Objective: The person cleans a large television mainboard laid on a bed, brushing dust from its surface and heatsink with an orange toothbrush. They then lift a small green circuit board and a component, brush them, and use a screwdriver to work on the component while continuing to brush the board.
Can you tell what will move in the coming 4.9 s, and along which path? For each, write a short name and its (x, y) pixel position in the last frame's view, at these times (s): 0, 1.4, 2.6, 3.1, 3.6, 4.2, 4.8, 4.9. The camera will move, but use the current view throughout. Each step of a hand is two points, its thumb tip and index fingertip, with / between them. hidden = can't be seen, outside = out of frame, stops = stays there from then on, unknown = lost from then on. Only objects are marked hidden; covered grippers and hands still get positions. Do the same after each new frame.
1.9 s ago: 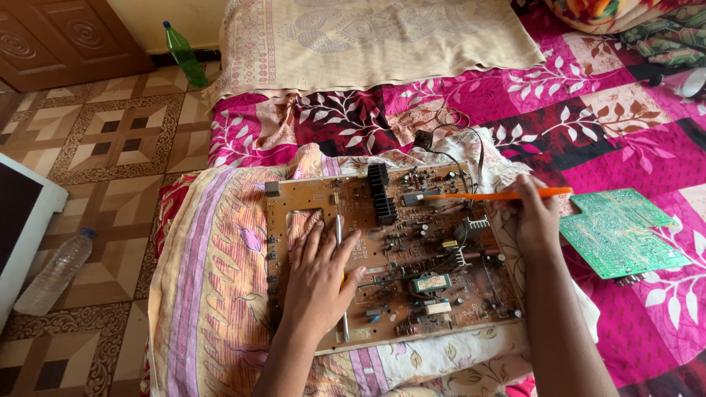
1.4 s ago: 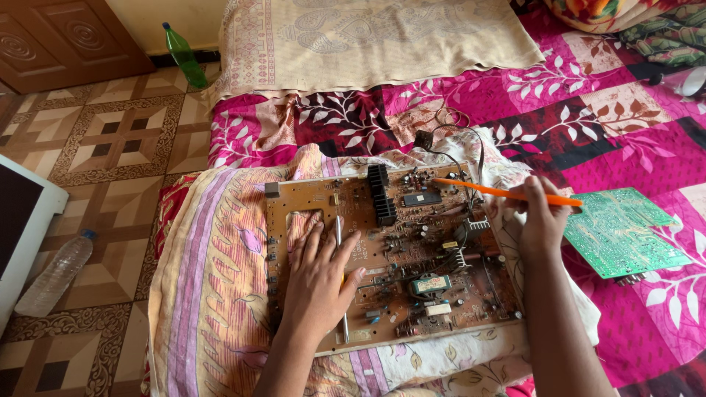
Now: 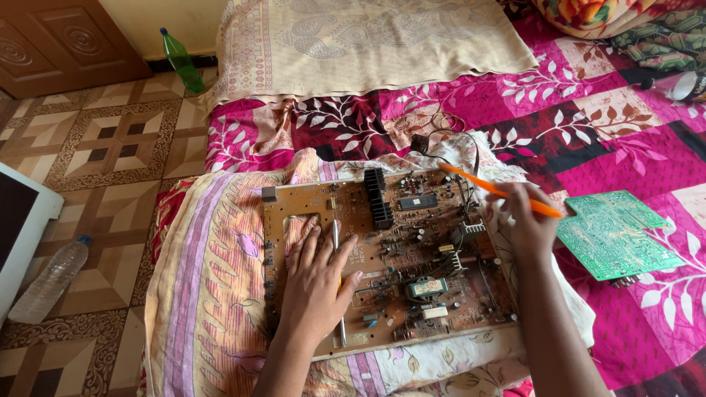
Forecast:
orange toothbrush: (500, 192) (551, 207) (539, 200) (523, 189) (550, 220) (552, 223) (507, 202) (492, 203)
right hand: (515, 187)/(500, 188) (579, 203)/(570, 207) (569, 189)/(553, 199) (545, 183)/(535, 188) (584, 198)/(573, 210) (597, 197)/(577, 217) (536, 184)/(522, 196) (514, 184)/(505, 199)

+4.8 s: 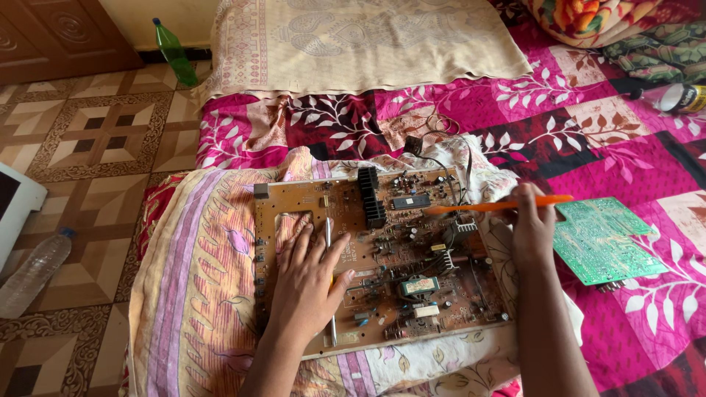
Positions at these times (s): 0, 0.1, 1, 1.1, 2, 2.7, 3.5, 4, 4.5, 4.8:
orange toothbrush: (499, 205) (484, 206) (489, 209) (488, 210) (488, 203) (494, 204) (492, 205) (479, 205) (476, 207) (471, 208)
right hand: (527, 189)/(513, 200) (506, 187)/(496, 202) (507, 187)/(540, 165) (519, 185)/(538, 165) (524, 184)/(538, 166) (529, 186)/(549, 172) (524, 187)/(542, 174) (508, 189)/(525, 173) (507, 187)/(527, 171) (499, 188)/(515, 169)

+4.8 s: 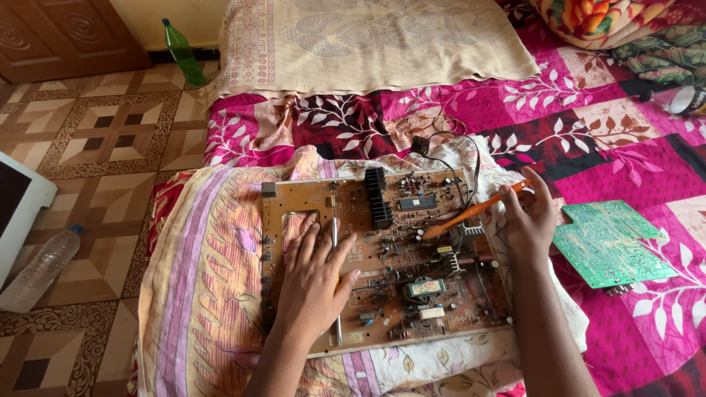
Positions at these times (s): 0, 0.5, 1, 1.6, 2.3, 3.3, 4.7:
orange toothbrush: (477, 210) (491, 208) (496, 209) (482, 209) (509, 204) (470, 267) (471, 271)
right hand: (505, 190)/(522, 171) (522, 188)/(541, 176) (526, 186)/(548, 173) (513, 191)/(533, 174) (550, 186)/(554, 185) (474, 276)/(465, 256) (478, 280)/(465, 263)

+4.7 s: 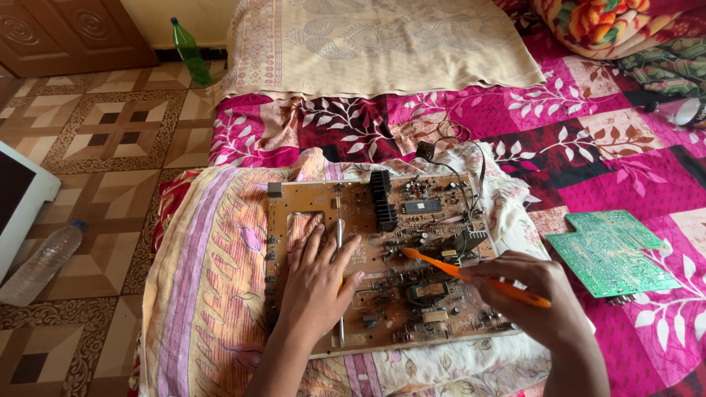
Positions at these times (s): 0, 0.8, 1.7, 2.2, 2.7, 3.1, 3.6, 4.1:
orange toothbrush: (473, 277) (472, 280) (478, 276) (472, 199) (456, 200) (459, 201) (466, 205) (468, 214)
right hand: (480, 285)/(467, 268) (481, 291)/(469, 272) (488, 289)/(480, 270) (506, 184)/(495, 186) (484, 191)/(486, 197) (489, 192)/(490, 198) (494, 195)/(497, 202) (497, 195)/(500, 206)

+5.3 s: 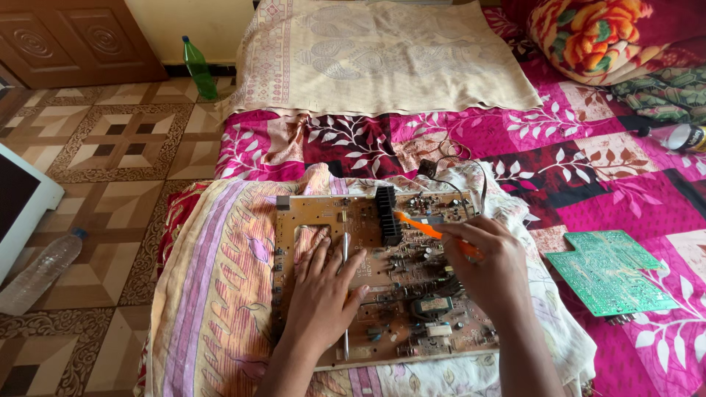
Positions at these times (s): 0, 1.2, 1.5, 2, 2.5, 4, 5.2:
orange toothbrush: (437, 234) (412, 224) (410, 231) (413, 235) (421, 257) (418, 257) (424, 259)
right hand: (448, 239)/(441, 225) (416, 250)/(414, 225) (416, 256)/(410, 230) (421, 262)/(416, 236) (430, 280)/(414, 250) (427, 283)/(416, 256) (436, 281)/(426, 254)

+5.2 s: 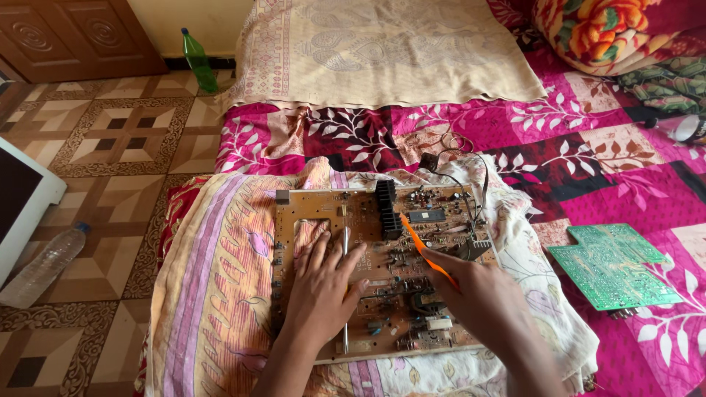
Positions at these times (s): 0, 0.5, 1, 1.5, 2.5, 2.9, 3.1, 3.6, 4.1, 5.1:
orange toothbrush: (425, 253) (425, 249) (433, 256) (438, 265) (463, 266) (439, 234) (449, 235) (452, 236) (435, 245) (469, 256)
right hand: (437, 275)/(427, 248) (436, 273)/(429, 246) (443, 281)/(438, 255) (447, 292)/(441, 270) (487, 278)/(484, 265) (461, 233)/(460, 224) (477, 232)/(471, 223) (479, 229)/(478, 223) (458, 245)/(461, 234) (488, 254)/(494, 243)

